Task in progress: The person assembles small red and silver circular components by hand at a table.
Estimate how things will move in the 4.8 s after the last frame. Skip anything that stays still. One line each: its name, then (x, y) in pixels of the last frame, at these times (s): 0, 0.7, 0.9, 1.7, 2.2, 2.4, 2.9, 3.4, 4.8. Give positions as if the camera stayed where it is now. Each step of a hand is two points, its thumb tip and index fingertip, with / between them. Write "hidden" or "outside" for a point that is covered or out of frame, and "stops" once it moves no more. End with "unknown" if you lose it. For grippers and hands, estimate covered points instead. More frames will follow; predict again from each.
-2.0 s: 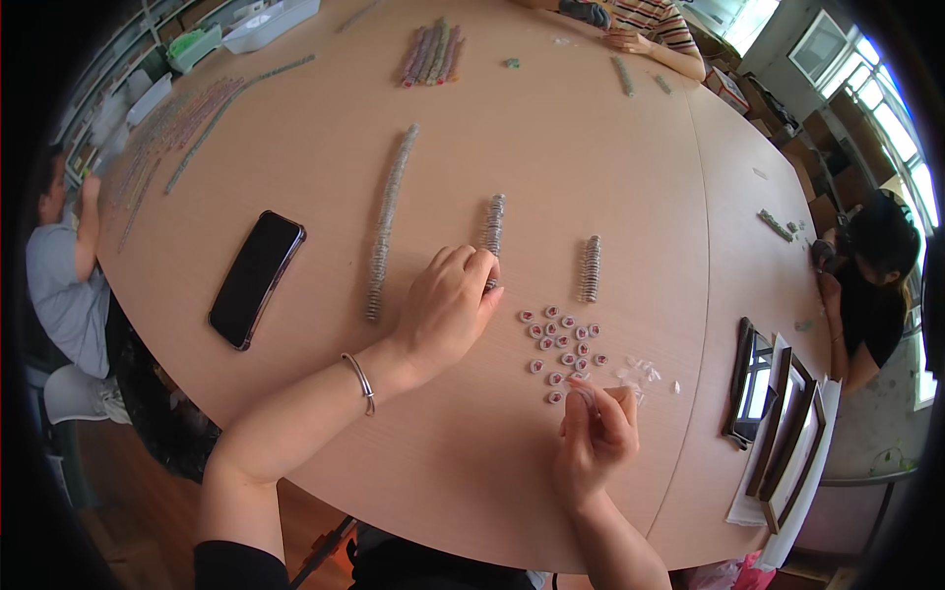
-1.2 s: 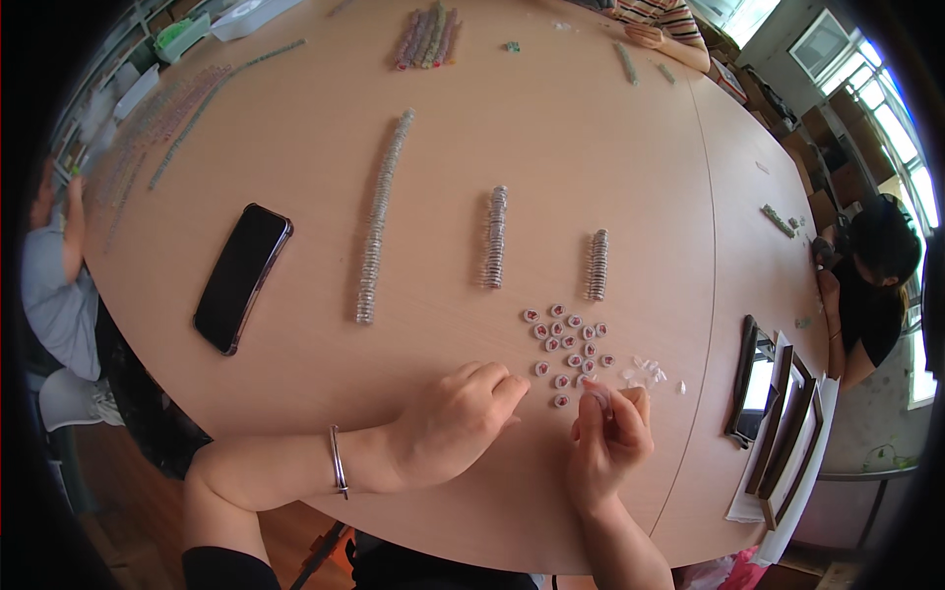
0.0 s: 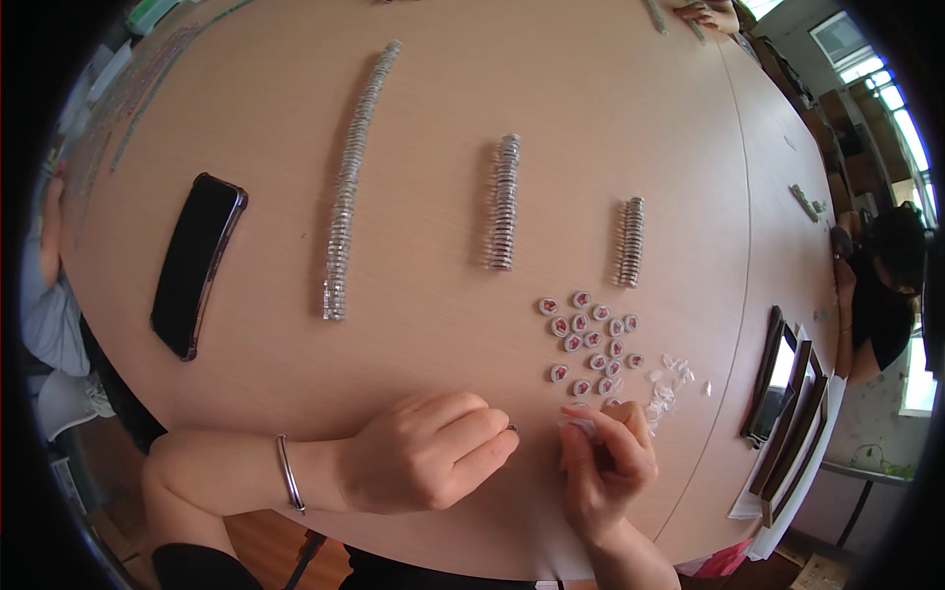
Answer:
red and silver round component: (511, 428) (523, 437) (527, 438) (527, 440) (526, 440) (533, 441) (524, 444) hidden hidden
left hand: (485, 450)/(504, 433) (490, 475)/(502, 447) (493, 478)/(505, 453) (487, 495)/(502, 455) (488, 496)/(500, 460) (490, 487)/(502, 455) (490, 483)/(498, 456) (487, 483)/(496, 458) (476, 465)/(494, 450)
right hand: (560, 426)/(569, 406) (541, 447)/(543, 425) (546, 448)/(542, 427) (544, 455)/(539, 434) (541, 476)/(533, 438) (545, 458)/(542, 433) (547, 461)/(535, 441) (542, 465)/(527, 442) (529, 480)/(523, 434)

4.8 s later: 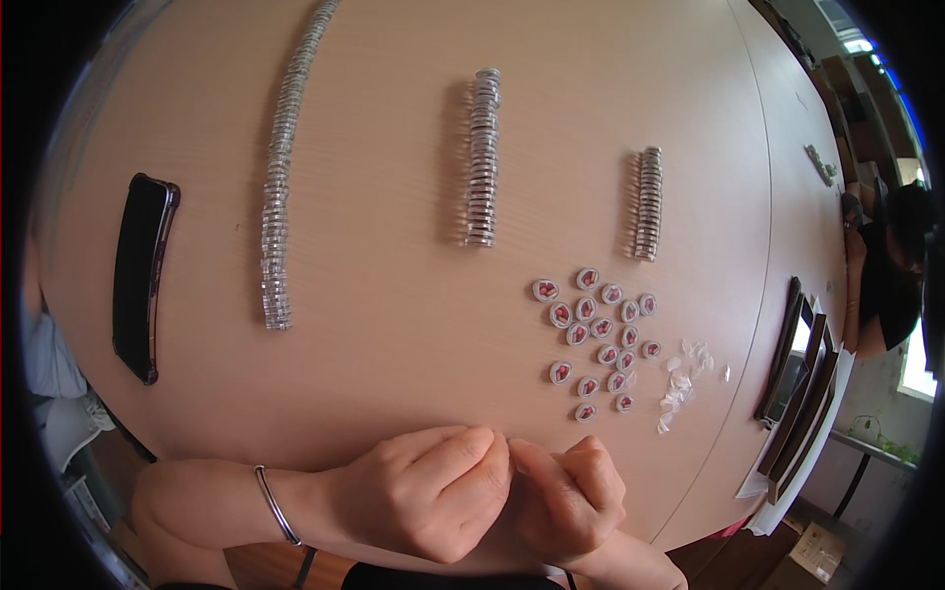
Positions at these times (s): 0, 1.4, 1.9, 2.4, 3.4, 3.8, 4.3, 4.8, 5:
right hand: (531, 481)/(522, 439) (537, 458)/(528, 432) (532, 460)/(522, 436) (543, 460)/(532, 435) (541, 460)/(531, 434) (535, 459)/(525, 431) (530, 454)/(524, 428) (537, 447)/(532, 426) (531, 444)/(523, 425)

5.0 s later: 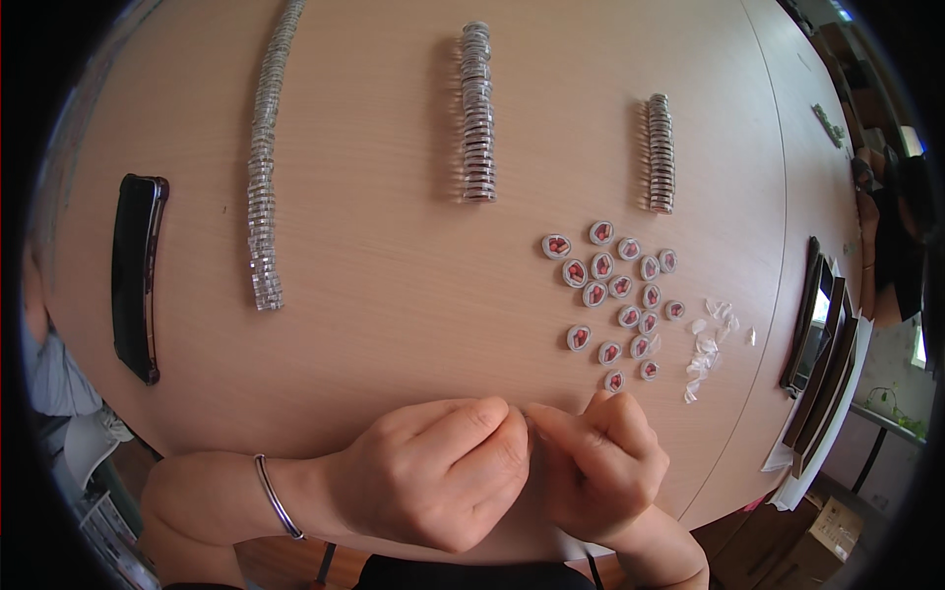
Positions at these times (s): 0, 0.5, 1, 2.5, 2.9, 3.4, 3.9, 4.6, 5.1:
red and silver round component: (534, 412) (534, 398) hidden (632, 492) (625, 496) (634, 424) (633, 216) hidden hidden
clear sticker sheet with red print: hidden (676, 387) (697, 367) (718, 409) stops
red and silver round component: (667, 261) (667, 261) (667, 261) (667, 261) (667, 261) (667, 261) (667, 261) (692, 306) (707, 338)
left hand: (489, 443)/(505, 435) (500, 416)/(518, 408) (532, 376)/(541, 356) (625, 506)/(685, 464) (609, 520)/(636, 478) (617, 449)/(641, 410) (619, 224)/(624, 211) (629, 256)/(632, 238) (670, 332)/(680, 311)
right hand: (550, 424)/(540, 404) (637, 384)/(661, 360) (694, 361)/(699, 348) (625, 462)/(652, 473) (622, 483)/(648, 495) (638, 481)/(657, 490) (698, 398)/(723, 403) (715, 352)/(728, 353) (696, 374)/(715, 377)

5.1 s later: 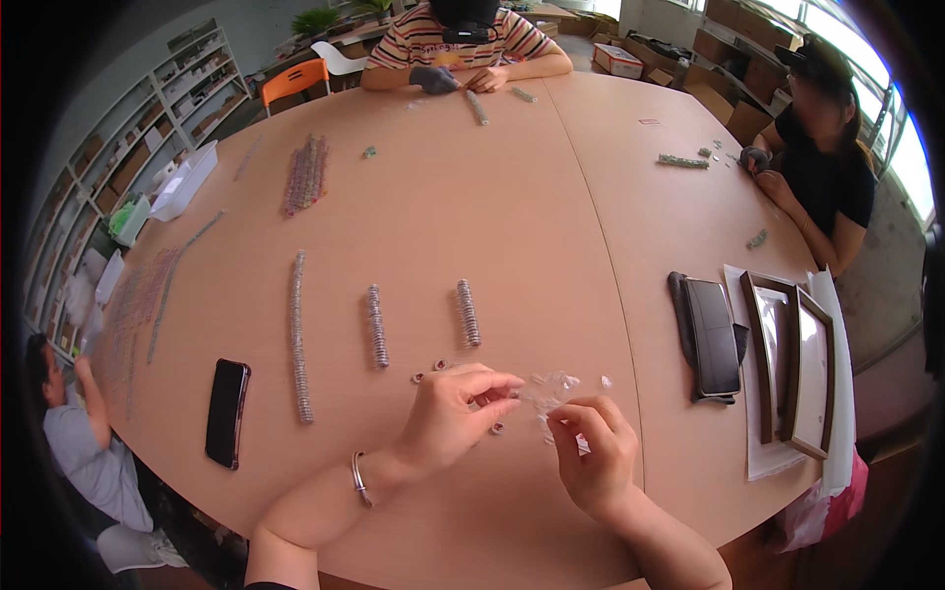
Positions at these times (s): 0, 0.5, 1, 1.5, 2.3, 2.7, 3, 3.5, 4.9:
red and silver round component: (515, 392) (529, 446) (538, 449) (540, 451) (531, 450) (469, 349) (471, 345) hidden hidden
red and silver round component: (451, 368) (451, 368) (451, 368) (451, 368) (451, 368) (460, 370) (464, 372) (472, 373) (534, 454)
left hand: (508, 402)/(509, 387) (528, 454)/(527, 434) (520, 454)/(528, 438) (520, 460)/(531, 444) (509, 446)/(533, 429) (461, 346)/(469, 336) (464, 348)/(467, 342) (466, 367)/(463, 357) (531, 460)/(539, 437)
right hand: (548, 422)/(552, 416) (537, 437)/(545, 435) (536, 447)/(544, 450) (540, 452)/(547, 451) (524, 470)/(533, 459) (553, 435)/(565, 434) (554, 432)/(563, 429) (571, 400)/(572, 395) (536, 446)/(546, 439)

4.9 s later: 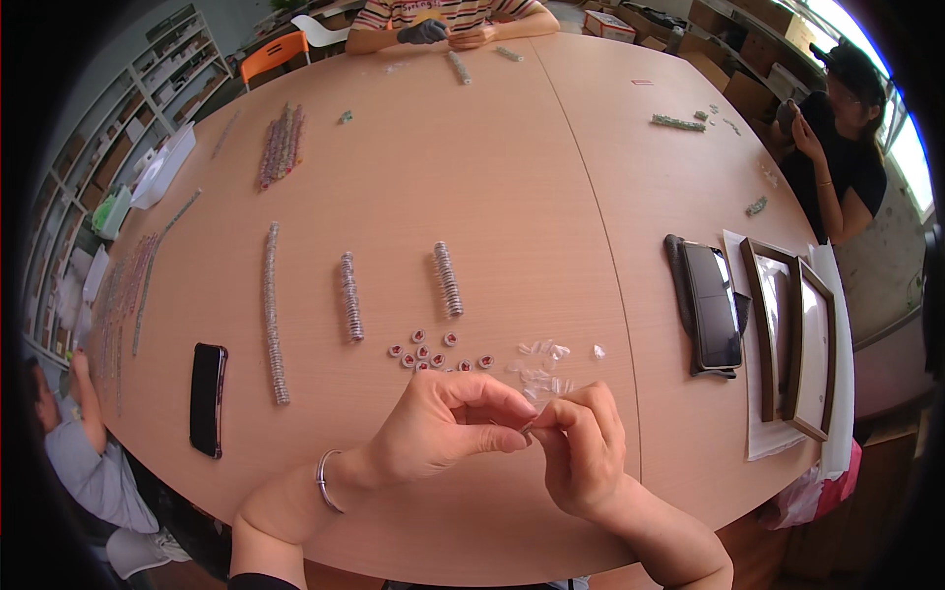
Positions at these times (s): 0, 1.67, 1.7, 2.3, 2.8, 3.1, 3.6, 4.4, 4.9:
red and silver round component: (449, 339) (451, 338) (450, 338) (506, 390) (526, 413) (527, 416) (496, 373) (462, 323) hidden
left hand: (523, 441)/(532, 415) (451, 344)/(442, 337) (452, 345)/(443, 336) (502, 400)/(512, 372) (524, 426)/(534, 401) (521, 429)/(533, 408) (518, 438)/(536, 418) (453, 329)/(458, 318) (473, 345)/(469, 335)
right hand: (528, 424)/(539, 417) (559, 376)/(561, 374) (559, 375)/(561, 373) (528, 406)/(535, 392) (538, 405)/(532, 402) (531, 419)/(542, 409) (528, 425)/(537, 416) (540, 395)/(549, 390) (563, 375)/(565, 367)

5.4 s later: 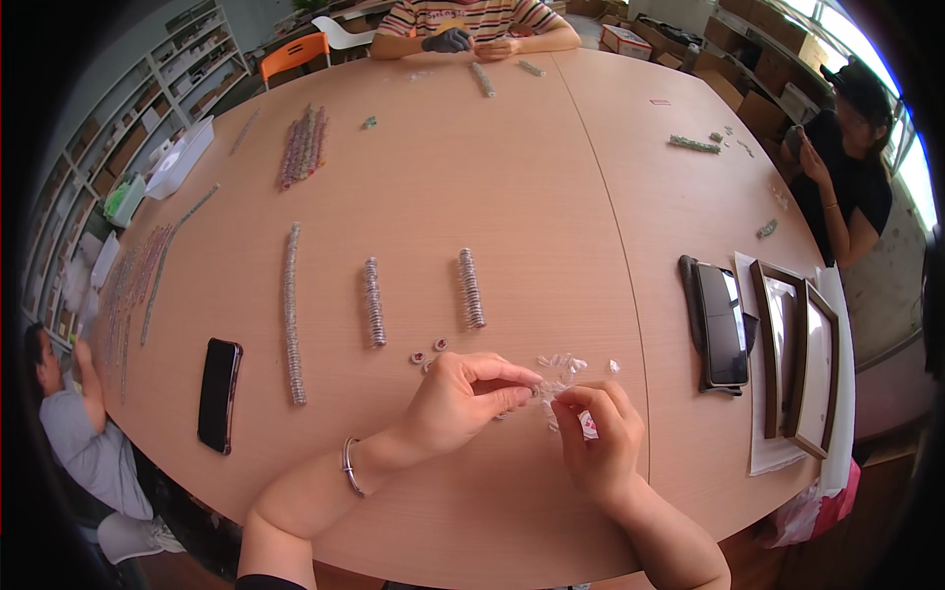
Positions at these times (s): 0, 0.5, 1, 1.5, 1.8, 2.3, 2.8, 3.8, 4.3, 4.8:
red and silver round component: (536, 389) (543, 416) (546, 421) (547, 425) (546, 430) (542, 438) (533, 403) hidden hidden hidden
red and silver round component: (484, 376) (484, 376) (484, 376) (484, 376) (484, 376) (484, 376) (484, 375) (484, 375) (532, 418) (545, 420)
left hand: (523, 392)/(530, 381) (536, 419)/(540, 410) (539, 433)/(542, 418) (537, 435)/(542, 418) (539, 443)/(549, 421) (533, 448)/(541, 430) (514, 406)/(531, 388) (485, 378)/(490, 363) (533, 422)/(531, 404) (534, 429)/(546, 408)
right hand: (558, 403)/(563, 399) (553, 414)/(558, 410) (557, 421)/(559, 411) (547, 423)/(558, 420) (555, 434)/(560, 425) (543, 441)/(548, 434) (538, 454)/(539, 446) (570, 391)/(570, 383) (538, 424)/(540, 404) (553, 421)/(553, 412)

